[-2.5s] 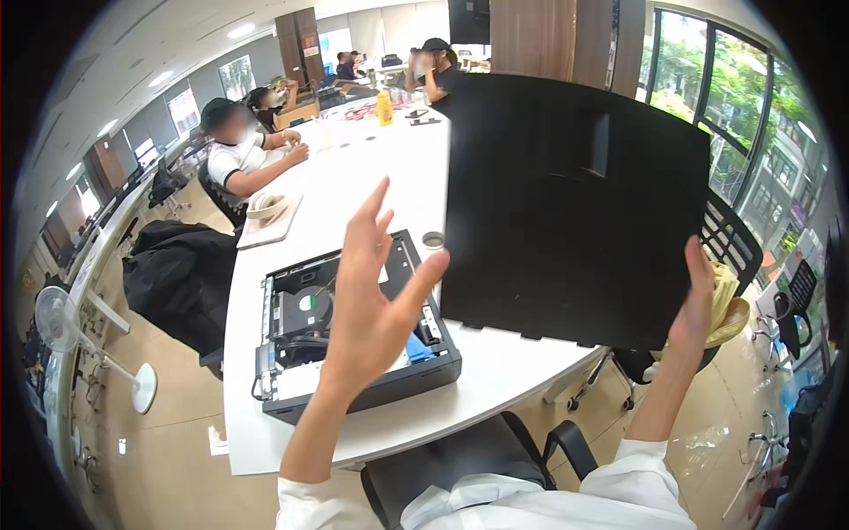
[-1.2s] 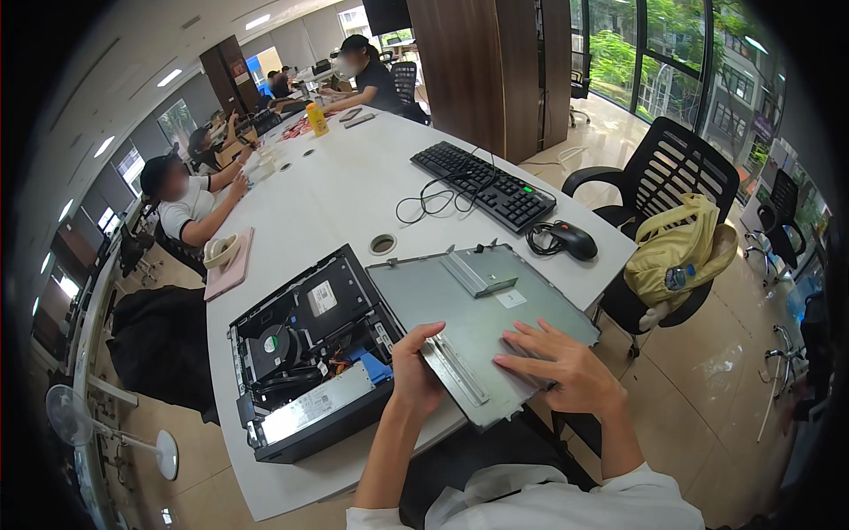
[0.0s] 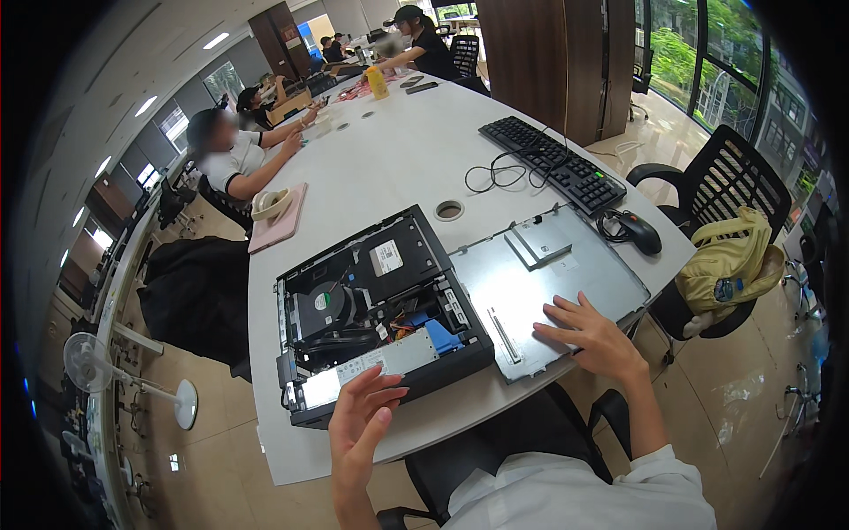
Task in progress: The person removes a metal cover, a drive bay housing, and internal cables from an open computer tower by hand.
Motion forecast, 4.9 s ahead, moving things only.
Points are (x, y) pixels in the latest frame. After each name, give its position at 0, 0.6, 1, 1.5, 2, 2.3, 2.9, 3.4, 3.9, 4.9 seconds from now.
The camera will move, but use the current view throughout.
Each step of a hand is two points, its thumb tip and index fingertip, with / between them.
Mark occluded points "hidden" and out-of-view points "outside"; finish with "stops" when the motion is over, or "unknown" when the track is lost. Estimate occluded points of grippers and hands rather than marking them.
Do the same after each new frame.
left hand: (390, 412)/(379, 367) (391, 424)/(394, 406) (356, 410)/(360, 398) (325, 396)/(328, 385) (327, 404)/(332, 393) (325, 405)/(330, 394) (331, 404)/(336, 394) (339, 395)/(340, 385) (319, 346)/(310, 327) (385, 262)/(359, 273)
right hand: (567, 345)/(537, 327) (582, 362)/(558, 335) (563, 254)/(558, 238) (532, 236)/(532, 216) (534, 236)/(533, 218) (533, 238)/(533, 221) (537, 236)/(535, 215) (543, 230)/(540, 209) (472, 287)/(459, 278) (425, 240)/(428, 218)

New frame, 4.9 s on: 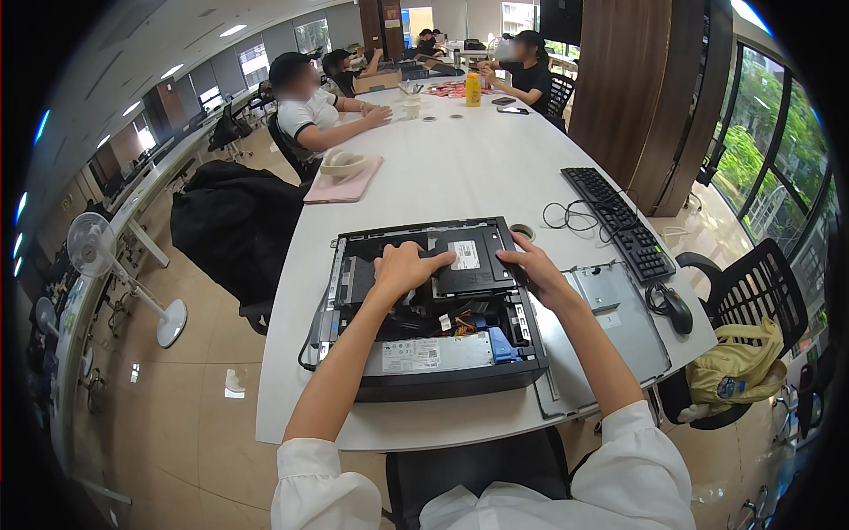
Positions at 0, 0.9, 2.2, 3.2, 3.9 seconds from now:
black optical drive with white label and blue tab: (471, 258) (456, 260) (461, 250) (458, 274) (494, 250)
left hand: (454, 260)/(419, 262) (431, 263)/(410, 265) (441, 232)/(428, 231) (437, 235)/(429, 219) (454, 256)/(453, 249)
right hand: (499, 254)/(502, 235) (493, 248)/(498, 237) (506, 243)/(508, 229) (487, 322)/(491, 288) (509, 296)/(531, 261)

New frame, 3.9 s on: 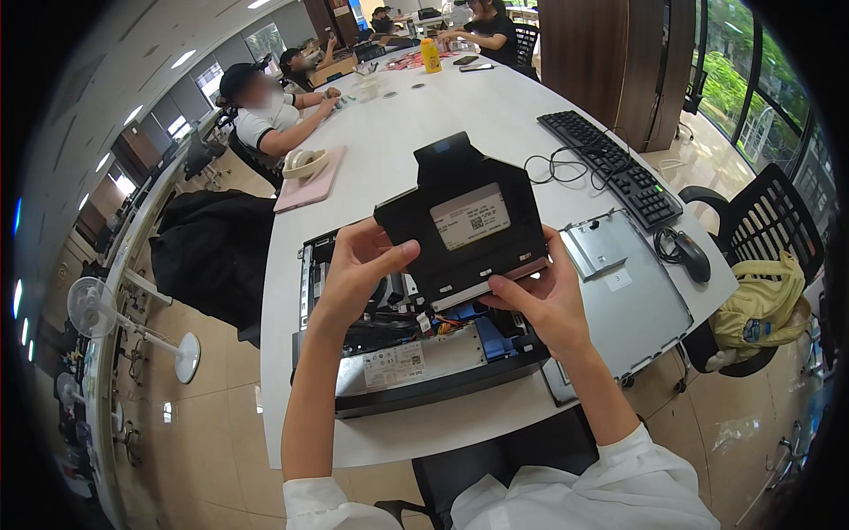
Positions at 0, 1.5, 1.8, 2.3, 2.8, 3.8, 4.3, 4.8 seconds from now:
left hand: (417, 248)/(417, 238) (445, 247)/(427, 222) (449, 244)/(427, 223) (451, 247)/(426, 222) (450, 248)/(422, 222) (435, 234)/(435, 250) (432, 227)/(436, 237) (438, 229)/(438, 231)
right hand: (492, 280)/(514, 232) (492, 287)/(513, 242) (493, 285)/(514, 240) (493, 286)/(515, 243) (493, 285)/(514, 245) (480, 299)/(495, 245) (486, 299)/(494, 244) (491, 300)/(489, 273)

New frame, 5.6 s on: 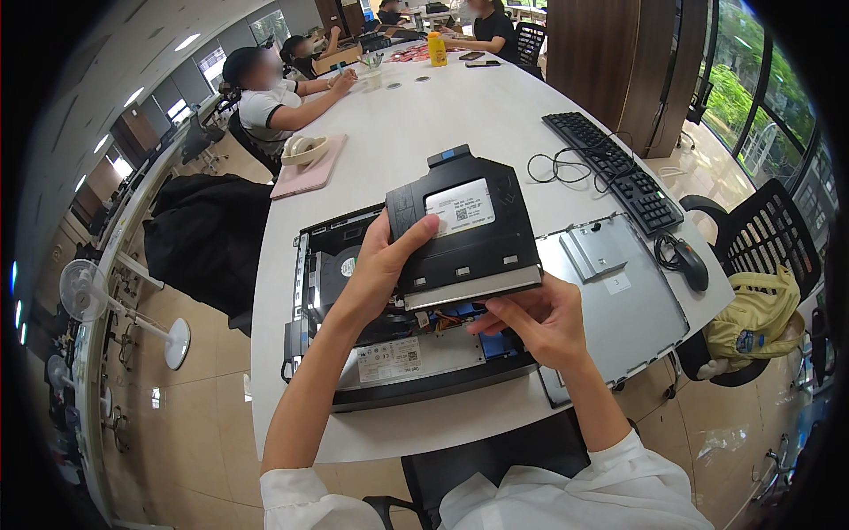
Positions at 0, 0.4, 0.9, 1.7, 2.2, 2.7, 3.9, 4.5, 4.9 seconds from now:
black optical drive with white label and blue tab: (463, 225) (456, 223) (452, 222) (460, 233) (464, 222) (443, 262) (664, 258) (628, 305) (627, 303)
left hand: (433, 217)/(435, 212) (446, 233)/(423, 200) (439, 224)/(414, 193) (445, 221)/(434, 219) (445, 222)/(434, 212) (443, 245)/(432, 173) (437, 249)/(440, 233) (431, 253)/(435, 237) (428, 251)/(433, 235)
right hand: (488, 303)/(484, 286) (486, 302)/(485, 283) (482, 303)/(483, 281) (482, 293)/(485, 280) (481, 292)/(482, 280) (504, 304)/(502, 265) (703, 244)/(693, 245) (637, 280)/(655, 258) (603, 332)/(631, 259)

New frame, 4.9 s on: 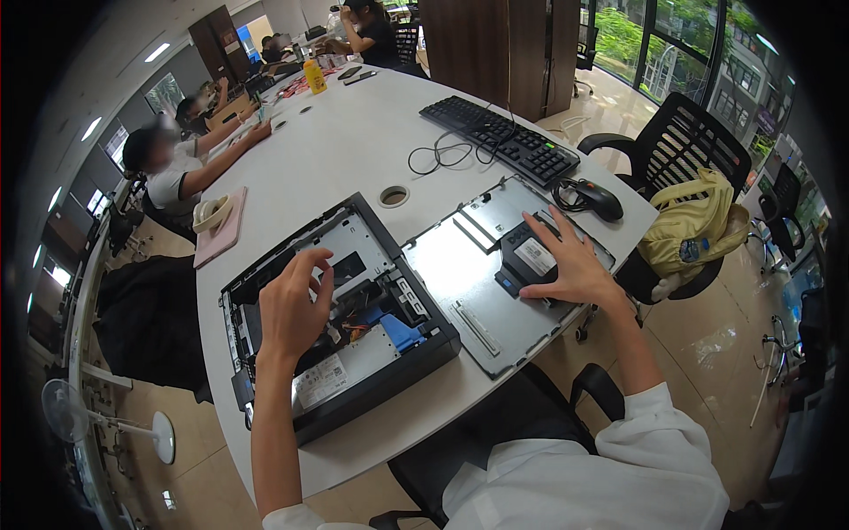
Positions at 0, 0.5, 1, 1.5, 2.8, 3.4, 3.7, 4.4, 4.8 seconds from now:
left hand: (327, 274)/(326, 259) (332, 279)/(332, 261) (312, 282)/(296, 273) (341, 285)/(310, 298) (328, 275)/(307, 294) (325, 278)/(305, 296) (325, 279)/(307, 299) (317, 283)/(300, 304) (315, 286)/(295, 313)
right hand: (526, 294)/(531, 216) (538, 288)/(541, 217) (475, 302)/(466, 283) (409, 373)/(394, 349) (328, 299)/(354, 295) (331, 305)/(346, 294) (333, 305)/(347, 295) (329, 306)/(344, 298) (328, 308)/(338, 296)

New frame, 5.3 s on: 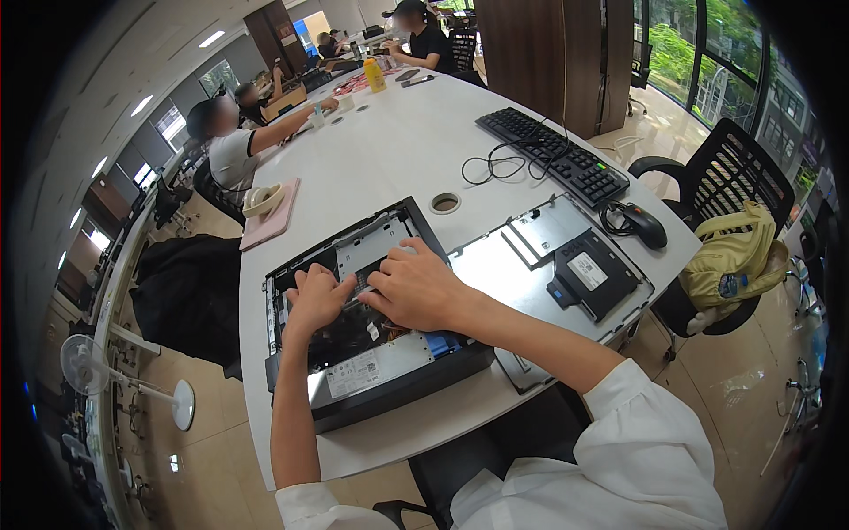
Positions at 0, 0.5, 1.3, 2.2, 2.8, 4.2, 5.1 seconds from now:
silver metal drive bay housing: (375, 252) (375, 252) (376, 252) (357, 246) (356, 228) (357, 223) (364, 208)
left hand: (355, 280)/(335, 299) (357, 282)/(337, 302) (355, 281)/(336, 302) (351, 255)/(347, 287) (343, 236)/(348, 225) (350, 229)/(368, 220) (365, 265)/(353, 199)
right hand: (369, 300)/(384, 287) (370, 301)/(384, 287) (370, 299)/(376, 290) (369, 302)/(350, 292) (391, 215)/(405, 173) (389, 205)/(380, 206) (410, 184)/(399, 183)

